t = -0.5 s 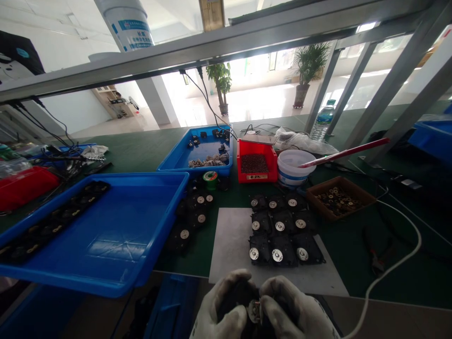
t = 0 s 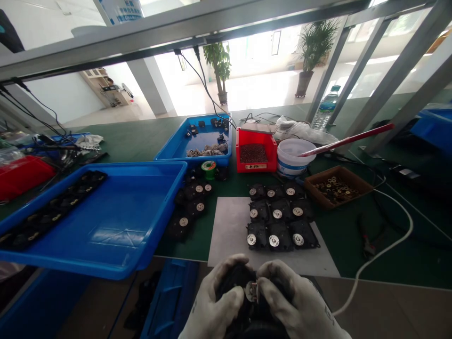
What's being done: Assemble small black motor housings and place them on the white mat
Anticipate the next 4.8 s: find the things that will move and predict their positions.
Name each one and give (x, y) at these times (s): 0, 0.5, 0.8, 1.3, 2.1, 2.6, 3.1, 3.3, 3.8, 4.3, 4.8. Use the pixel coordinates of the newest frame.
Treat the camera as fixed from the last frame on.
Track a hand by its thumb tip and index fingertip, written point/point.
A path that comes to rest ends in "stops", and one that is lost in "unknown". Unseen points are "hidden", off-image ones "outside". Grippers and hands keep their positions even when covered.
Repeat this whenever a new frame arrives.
blue tester with white cable: (270, 288) (282, 301) (276, 294) (275, 294) (274, 295) stops
right hand: (254, 281)/(258, 289) (273, 258)/(277, 297) (269, 282)/(275, 295) (267, 280)/(275, 295) (266, 284)/(274, 296) (266, 285)/(273, 297) (266, 287)/(273, 301) stops

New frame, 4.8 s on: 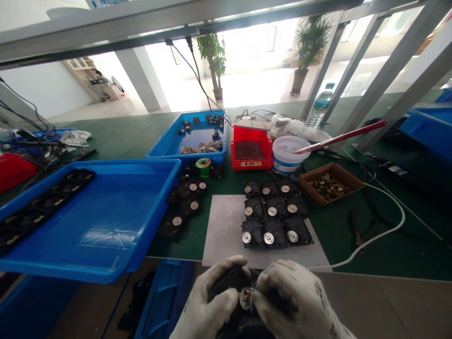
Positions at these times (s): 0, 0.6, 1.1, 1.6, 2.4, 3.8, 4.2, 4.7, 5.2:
black motor housing: (239, 292) (216, 230) (211, 220) (207, 211) stops
black motor housing: (252, 235) (252, 235) (252, 235) (248, 245) (256, 290) (241, 271) (253, 289) stops
blue tester with white cable: (268, 297) (287, 284) (310, 276) (314, 266) (291, 287) (289, 282) (284, 293) stops
left hand: (242, 290)/(244, 263) (213, 227)/(216, 212) (222, 219)/(218, 201) (251, 252)/(238, 216) (260, 309)/(267, 282) (253, 272)/(245, 252) (253, 302)/(256, 261) (251, 305)/(257, 261) (253, 306)/(256, 264)
right hand: (261, 288)/(266, 300) (279, 273)/(283, 284) (286, 271)/(296, 242) (288, 261)/(283, 243) (267, 279)/(267, 280) (291, 275)/(284, 269) (272, 283)/(270, 284) (271, 288)/(266, 287) (273, 288)/(267, 287)

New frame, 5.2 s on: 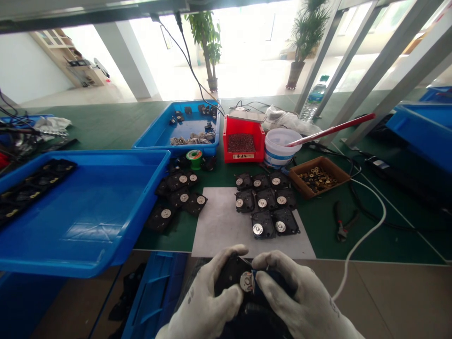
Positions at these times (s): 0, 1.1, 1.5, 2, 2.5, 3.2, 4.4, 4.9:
black motor housing: (239, 278) (235, 273) (236, 279) (237, 279) (236, 280) (235, 279) hidden (184, 221)
blue tester with white cable: (268, 281) (277, 279) (266, 284) (267, 284) (266, 284) (264, 282) (296, 266) (324, 267)
left hand: (239, 292)/(244, 253) (231, 286)/(237, 243) (230, 293)/(240, 249) (230, 295)/(241, 252) (230, 294)/(240, 250) (227, 282)/(237, 250) (219, 218)/(218, 205) (235, 212)/(238, 190)
right hand: (259, 275)/(253, 274) (268, 242)/(265, 274) (257, 268)/(258, 279) (256, 269)/(259, 280) (256, 270)/(259, 280) (255, 268)/(257, 278) (276, 270)/(281, 245) (295, 248)/(308, 274)

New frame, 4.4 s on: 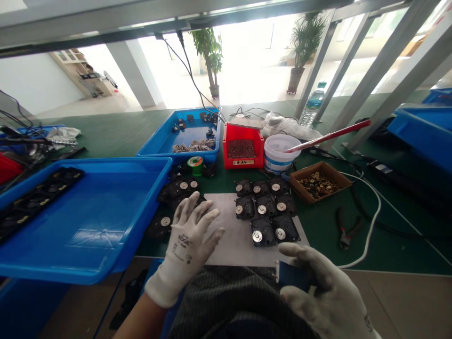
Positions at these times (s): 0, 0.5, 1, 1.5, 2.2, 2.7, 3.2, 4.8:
black motor housing: (244, 208) (238, 211) (251, 269) (244, 291) (231, 264) (239, 282) (239, 284) (234, 281)
blue tester with white cable: (295, 276) (323, 277) (285, 267) (286, 302) (285, 264) (278, 287) (269, 286) hidden
left hand: (218, 226)/(218, 212) (235, 219)/(237, 197) (263, 336)/(237, 232) (254, 312)/(253, 268) (220, 262)/(228, 239) (244, 290)/(245, 260) (242, 294)/(248, 262) (233, 285)/(238, 252)
right hand: (275, 279)/(280, 253) (293, 257)/(306, 284) (257, 259)/(255, 247) (263, 281)/(257, 273) (282, 265)/(273, 257) (267, 274)/(266, 275) (256, 276)/(252, 281) unknown

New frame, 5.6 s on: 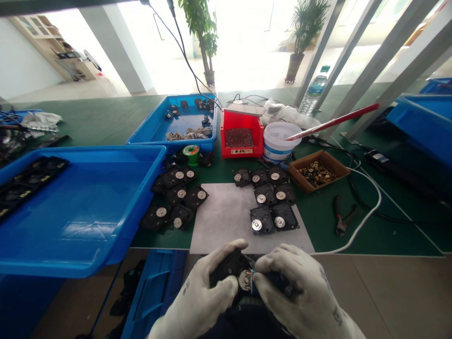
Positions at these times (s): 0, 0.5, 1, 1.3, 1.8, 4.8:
right hand: (261, 269)/(265, 280) (259, 269)/(262, 279) (258, 271)/(262, 279) (260, 271)/(265, 280) (261, 271)/(264, 279) (227, 231)/(241, 238)

